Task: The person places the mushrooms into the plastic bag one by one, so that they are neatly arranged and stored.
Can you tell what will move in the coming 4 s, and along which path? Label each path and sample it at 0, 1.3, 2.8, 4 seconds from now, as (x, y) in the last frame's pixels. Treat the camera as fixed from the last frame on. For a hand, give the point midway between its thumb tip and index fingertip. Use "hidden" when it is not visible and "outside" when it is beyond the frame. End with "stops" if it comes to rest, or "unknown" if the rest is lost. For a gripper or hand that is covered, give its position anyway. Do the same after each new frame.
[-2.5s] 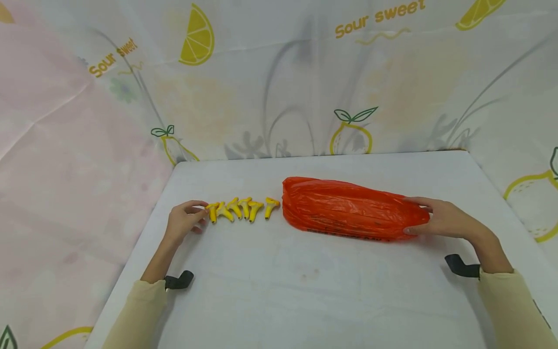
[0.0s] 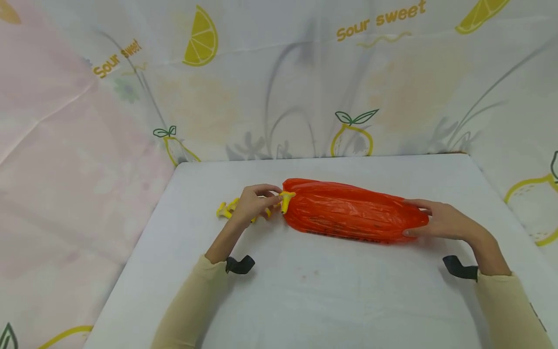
yellow chanterelle mushroom: (286, 200) (352, 199) (385, 211) (385, 214)
left hand: (277, 196) (345, 194) (378, 208) (375, 206)

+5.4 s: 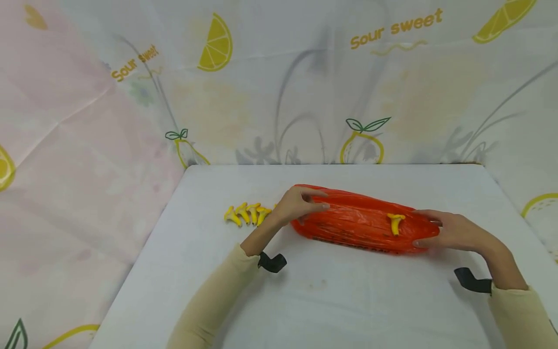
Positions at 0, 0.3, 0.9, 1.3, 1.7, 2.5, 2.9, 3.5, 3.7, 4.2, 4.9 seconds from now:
left hand: (324, 203) (310, 201) (280, 202) (263, 201) (248, 206) (222, 210) (219, 212) (220, 216) (221, 217) (220, 216) (218, 212)

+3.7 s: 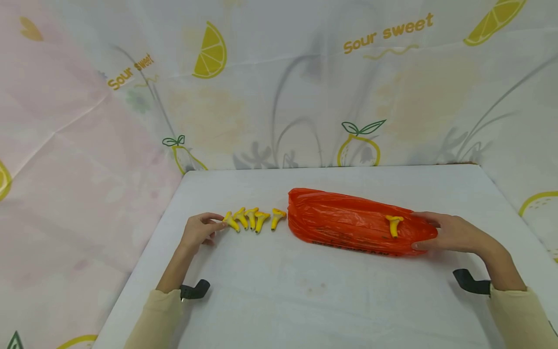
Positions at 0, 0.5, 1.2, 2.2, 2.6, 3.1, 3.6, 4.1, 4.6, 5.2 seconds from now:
yellow chanterelle mushroom: (230, 221) (229, 222) (227, 220) (252, 206) (266, 204) (285, 203) (311, 205) (335, 208) (353, 211) (369, 218)
left hand: (219, 222) (218, 221) (216, 217) (240, 203) (255, 200) (275, 200) (300, 201) (326, 204) (343, 206) (361, 213)

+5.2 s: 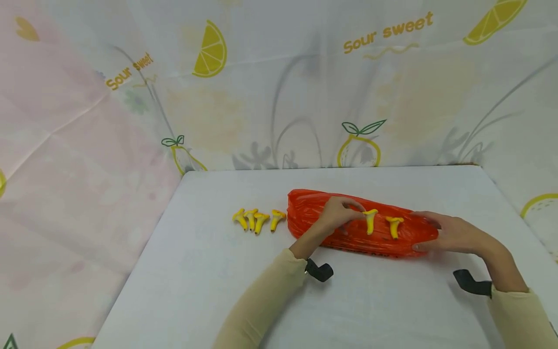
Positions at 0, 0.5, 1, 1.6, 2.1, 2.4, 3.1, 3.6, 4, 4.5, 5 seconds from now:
yellow chanterelle mushroom: (370, 219) (377, 220) (380, 221) stops
left hand: (361, 215) (369, 215) (372, 217) (375, 218) (373, 216) (367, 218) (345, 214) (328, 213) (314, 211) (299, 209) (281, 206)

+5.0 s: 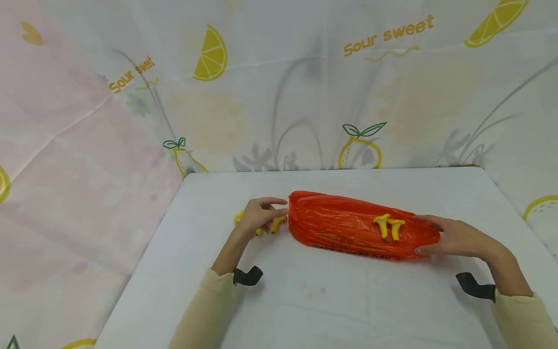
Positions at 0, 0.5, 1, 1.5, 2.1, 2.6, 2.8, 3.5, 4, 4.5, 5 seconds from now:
yellow chanterelle mushroom: (238, 216) (238, 216) (238, 216) (238, 216) (238, 216) (238, 216) (242, 219) (241, 218) (241, 213) (252, 209) (271, 206)
left hand: (282, 208) (264, 204) (249, 205) (241, 210) (234, 216) (233, 217) (233, 219) (232, 218) (232, 213) (243, 209) (262, 205)

